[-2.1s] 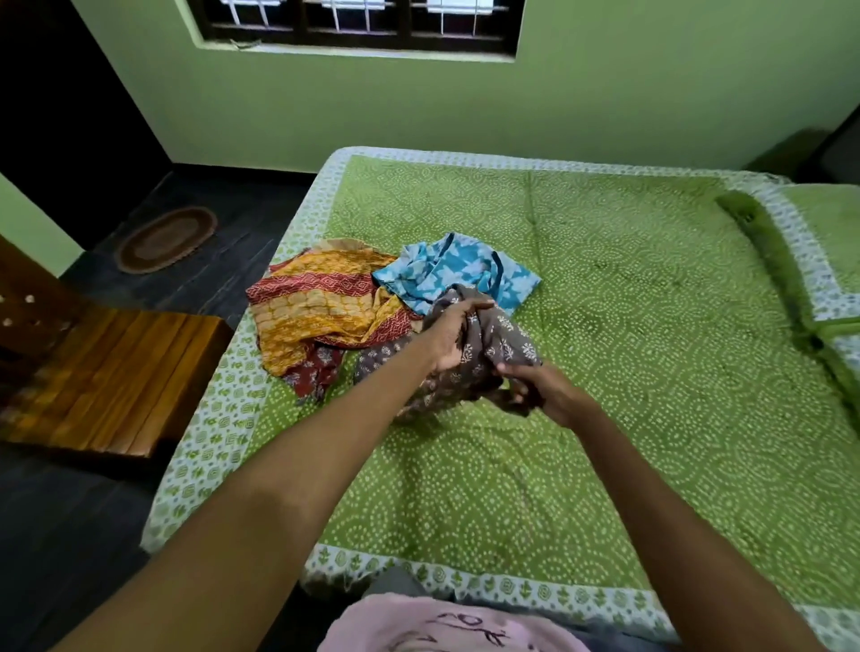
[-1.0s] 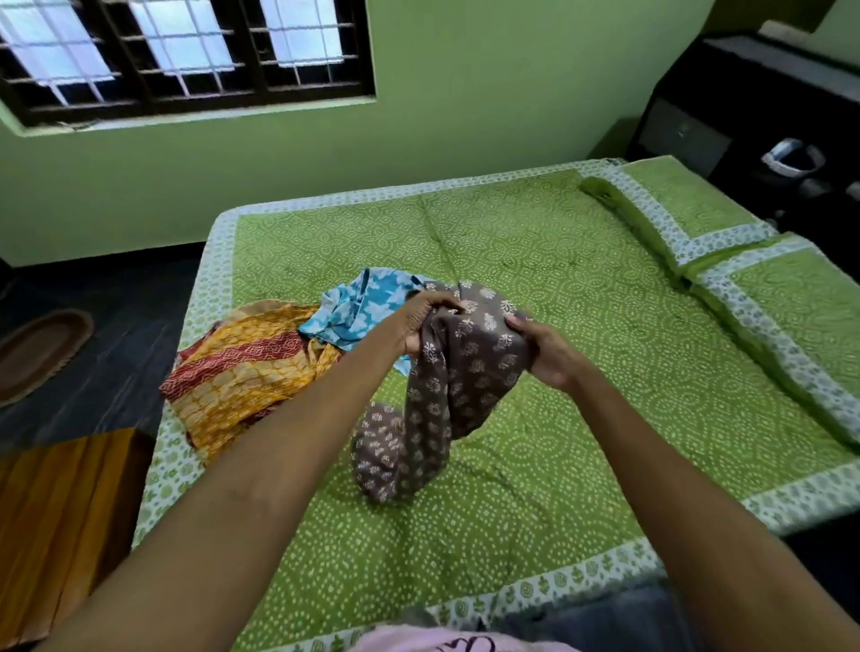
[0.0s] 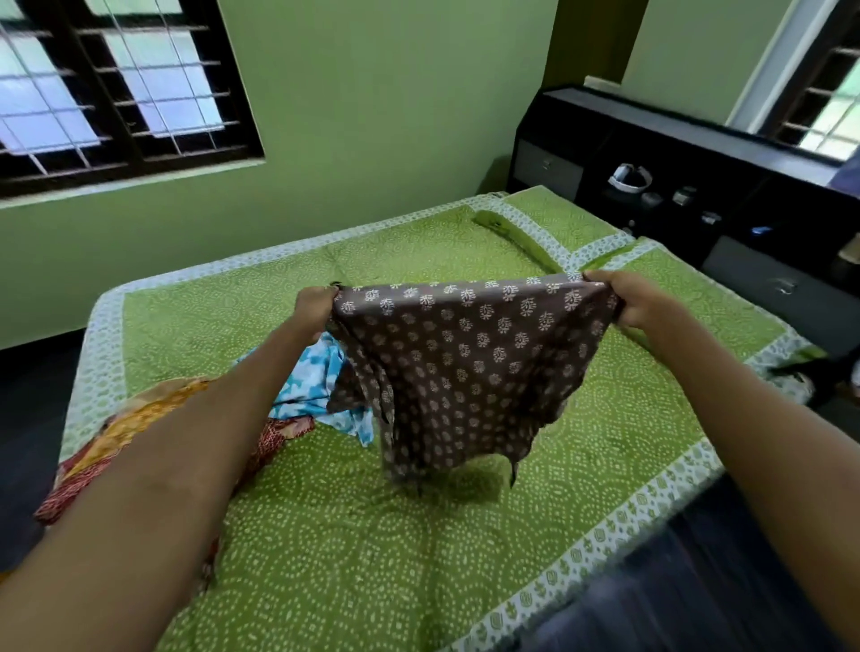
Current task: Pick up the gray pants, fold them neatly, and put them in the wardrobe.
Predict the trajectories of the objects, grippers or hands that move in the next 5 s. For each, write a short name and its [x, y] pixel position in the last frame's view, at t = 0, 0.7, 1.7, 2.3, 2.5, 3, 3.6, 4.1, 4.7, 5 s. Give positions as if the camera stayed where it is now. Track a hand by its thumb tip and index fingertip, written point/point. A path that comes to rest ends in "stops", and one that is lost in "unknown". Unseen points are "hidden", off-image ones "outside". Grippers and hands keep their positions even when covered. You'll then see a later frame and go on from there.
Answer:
gray floral-print garment with pink cuffs: [466, 370] [464, 385] [472, 371] [466, 357] [454, 362] [486, 383] [494, 403] [468, 350] [452, 388] [449, 418]
left hand: [337, 292]/[335, 303] [339, 343]/[334, 342] [347, 297]/[351, 285] [327, 258]/[327, 256] [374, 253]/[383, 251] [488, 261]/[496, 267] [499, 268]/[506, 271] [444, 246]/[442, 241] [436, 268]/[433, 253] [434, 278]/[430, 264]
right hand: [579, 279]/[581, 283] [583, 256]/[578, 256] [613, 291]/[597, 267] [575, 302]/[572, 300] [537, 306]/[526, 304] [485, 267]/[473, 264] [524, 330]/[505, 311] [554, 345]/[543, 315] [507, 355]/[506, 332] [490, 393]/[496, 388]

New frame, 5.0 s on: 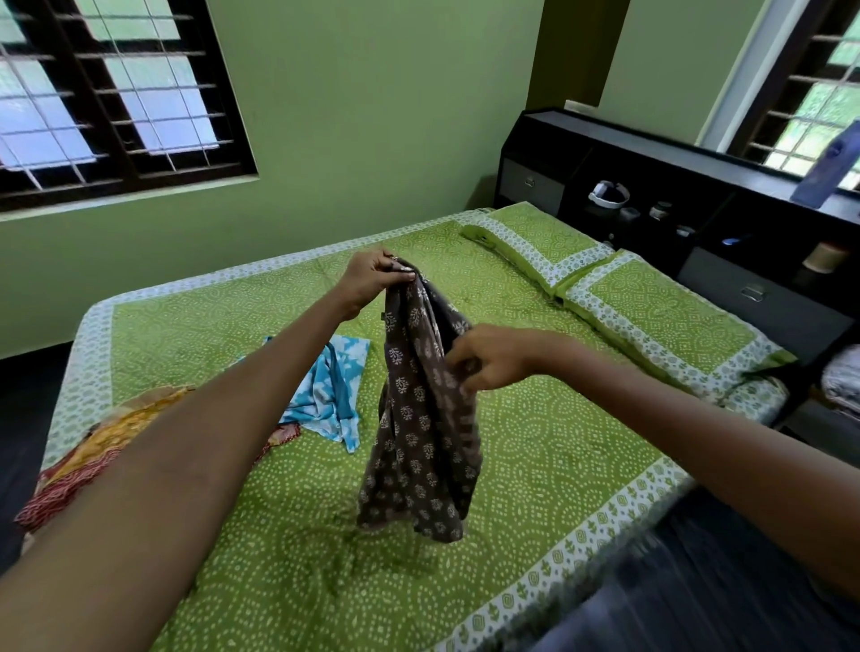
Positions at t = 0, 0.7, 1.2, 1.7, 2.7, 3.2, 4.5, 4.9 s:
gray floral-print garment with pink cuffs: [423, 410] [428, 366] [436, 400] [407, 388] [464, 373] [523, 342] [538, 372] [530, 407]
left hand: [409, 280]/[407, 267] [402, 284]/[400, 274] [391, 288]/[385, 282] [391, 279]/[388, 268] [428, 296]/[424, 285] [488, 260]/[491, 248] [498, 424]/[497, 421] [488, 489]/[483, 490]
right hand: [459, 382]/[466, 379] [500, 323]/[500, 325] [487, 292]/[487, 302] [486, 341]/[490, 339] [543, 309]/[558, 312] [591, 267]/[600, 267] [583, 449]/[573, 446] [570, 514]/[568, 517]

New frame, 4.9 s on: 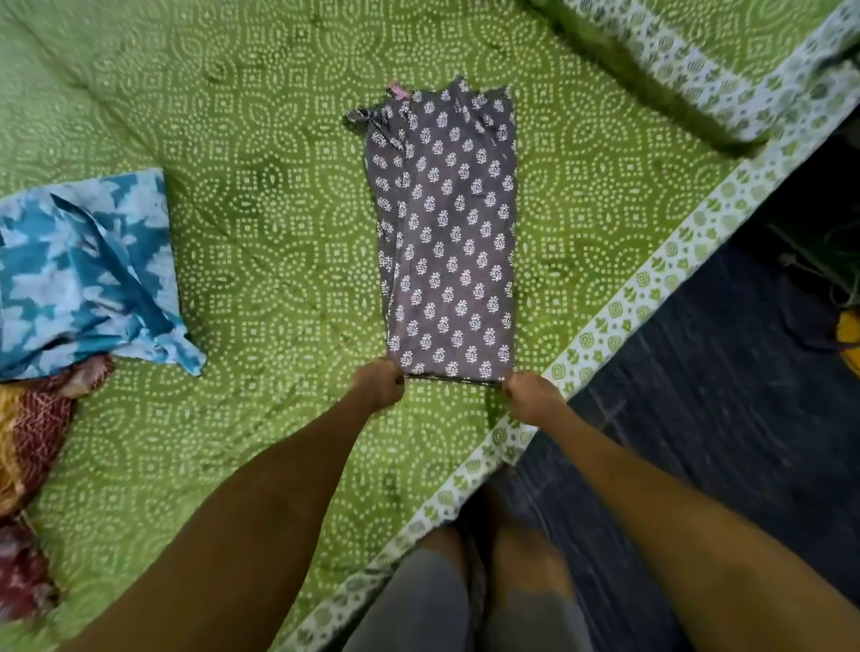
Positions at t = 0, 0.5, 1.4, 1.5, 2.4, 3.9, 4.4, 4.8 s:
gray floral-print garment with pink cuffs: [446, 235] [454, 241] [436, 248] [434, 255] [440, 245] [441, 249] [452, 245] [453, 246]
left hand: [397, 380]/[396, 376] [429, 322]/[432, 292] [443, 335]/[430, 298] [425, 314]/[414, 282] [354, 162]/[353, 161] [419, 222]/[413, 231] [402, 194]/[406, 187] [402, 155]/[395, 162]
right hand: [512, 391]/[512, 388] [458, 347]/[461, 315] [474, 310]/[514, 295] [464, 316]/[502, 296] [417, 271]/[446, 255] [401, 255]/[445, 241] [466, 240]/[459, 238] [472, 244]/[465, 241]

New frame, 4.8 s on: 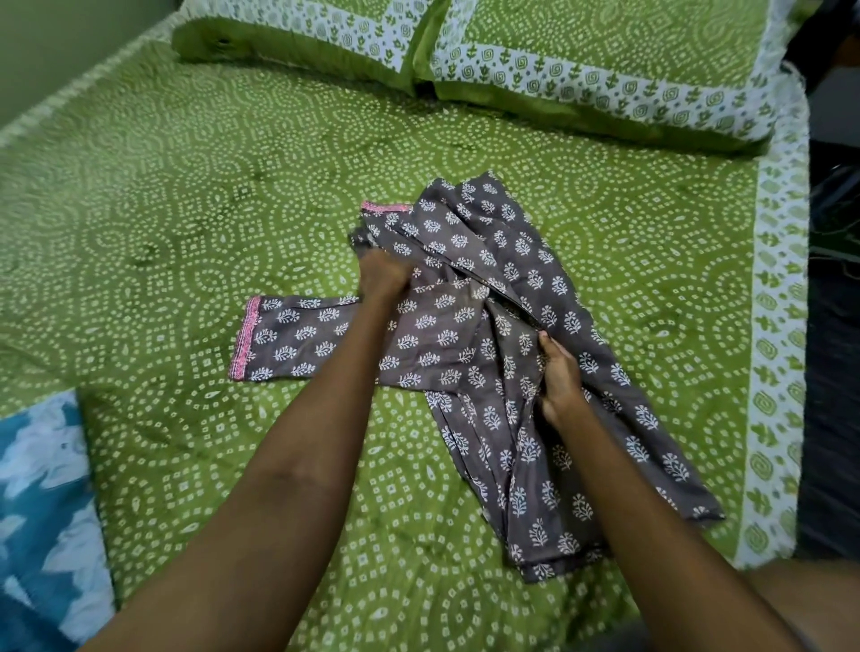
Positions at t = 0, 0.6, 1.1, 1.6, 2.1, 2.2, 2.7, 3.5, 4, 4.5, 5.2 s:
left hand: [407, 264]/[400, 274] [356, 271]/[359, 267] [271, 336]/[219, 337] [444, 344]/[449, 341] [374, 281]/[368, 271] [370, 281]/[368, 269] [298, 309]/[311, 309] [267, 330]/[281, 324] [257, 348]/[252, 359] [232, 379]/[201, 376] [333, 371]/[285, 349]
right hand: [535, 336]/[524, 335] [533, 337]/[528, 335] [489, 345]/[525, 325] [412, 358]/[422, 349] [623, 330]/[659, 333] [570, 325]/[595, 312] [467, 341]/[465, 328] [392, 392]/[397, 382] [360, 390]/[353, 372] [429, 364]/[463, 333] [490, 373]/[486, 362]

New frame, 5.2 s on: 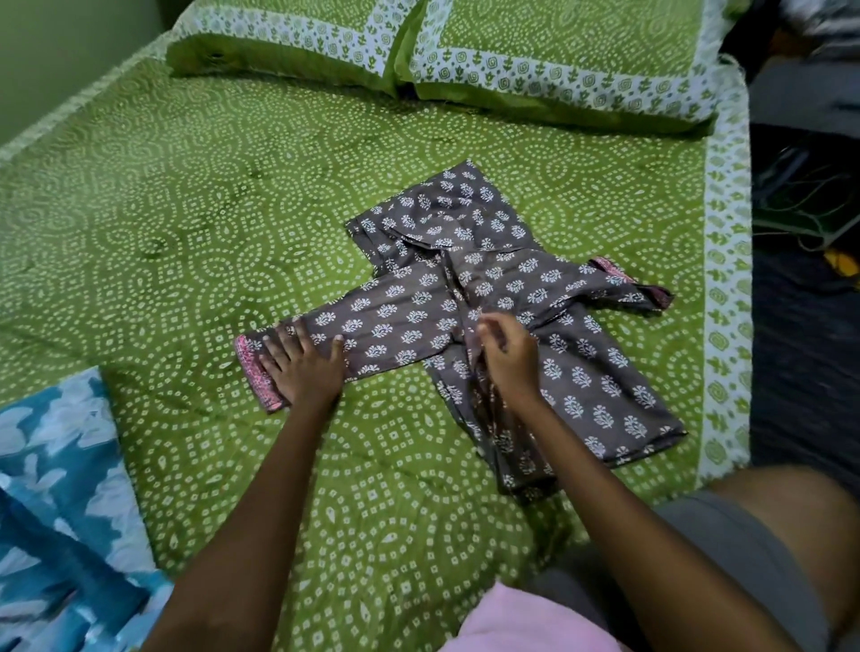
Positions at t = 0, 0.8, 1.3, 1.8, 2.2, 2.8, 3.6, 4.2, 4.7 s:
gray floral-print garment with pink cuffs: [494, 309] [493, 310] [499, 310] [496, 314] [495, 318] [499, 315] [488, 318] [490, 331] [514, 344]
left hand: [338, 340]/[292, 323] [537, 329]/[538, 316] [221, 315]/[278, 318] [231, 339]/[236, 333] [237, 330]/[239, 351] [255, 344]/[257, 354] [247, 372]/[233, 364] [455, 422]/[444, 420] [531, 482]/[513, 494]
right hand: [478, 327]/[474, 320] [569, 266]/[581, 268] [342, 377]/[332, 340] [315, 383]/[327, 343] [300, 413]/[275, 393] [437, 278]/[443, 272] [441, 387]/[448, 373] [532, 484]/[527, 450] [684, 413]/[658, 391]

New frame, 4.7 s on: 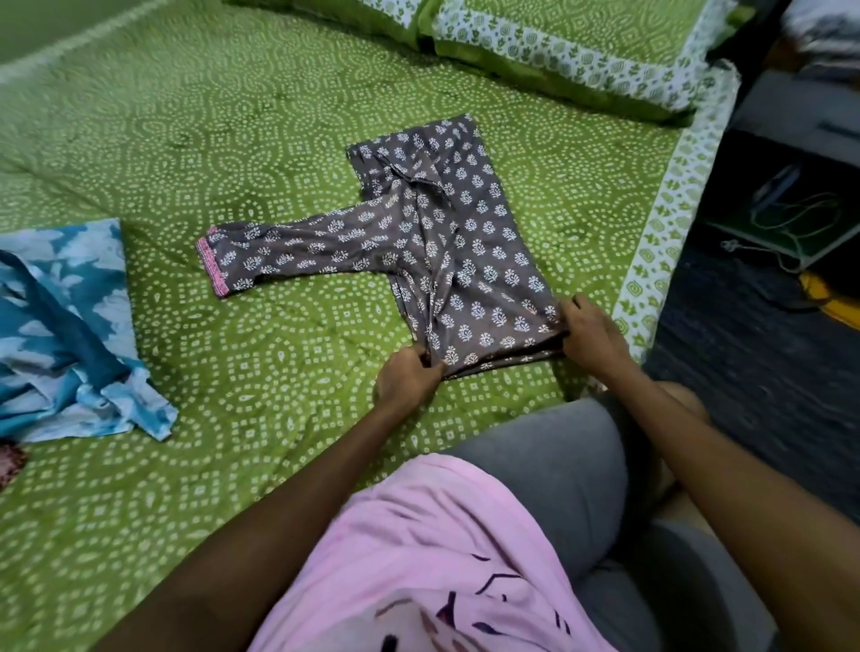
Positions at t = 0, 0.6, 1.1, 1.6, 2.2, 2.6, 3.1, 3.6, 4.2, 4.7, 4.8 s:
gray floral-print garment with pink cuffs: [453, 249] [450, 243] [451, 243] [447, 240] [455, 246] [447, 245] [446, 241] [445, 242] [443, 243] [437, 239] [432, 231]
left hand: [444, 360]/[430, 370] [446, 319]/[427, 330] [438, 214]/[445, 217] [416, 149]/[420, 156] [360, 160]/[358, 139] [349, 192]/[346, 192] [382, 193]/[377, 199] [354, 190]/[348, 194] [247, 257]/[224, 253] [293, 209]/[289, 220] [321, 168]/[319, 194]
right hand: [582, 331]/[567, 313] [518, 327]/[524, 314] [425, 269]/[440, 264] [406, 274]/[422, 256] [408, 242]/[422, 234] [395, 283]/[393, 278] [434, 303]/[437, 294] [403, 316]/[413, 309] [267, 292]/[289, 246] [283, 239]/[288, 240] [325, 213]/[326, 209]

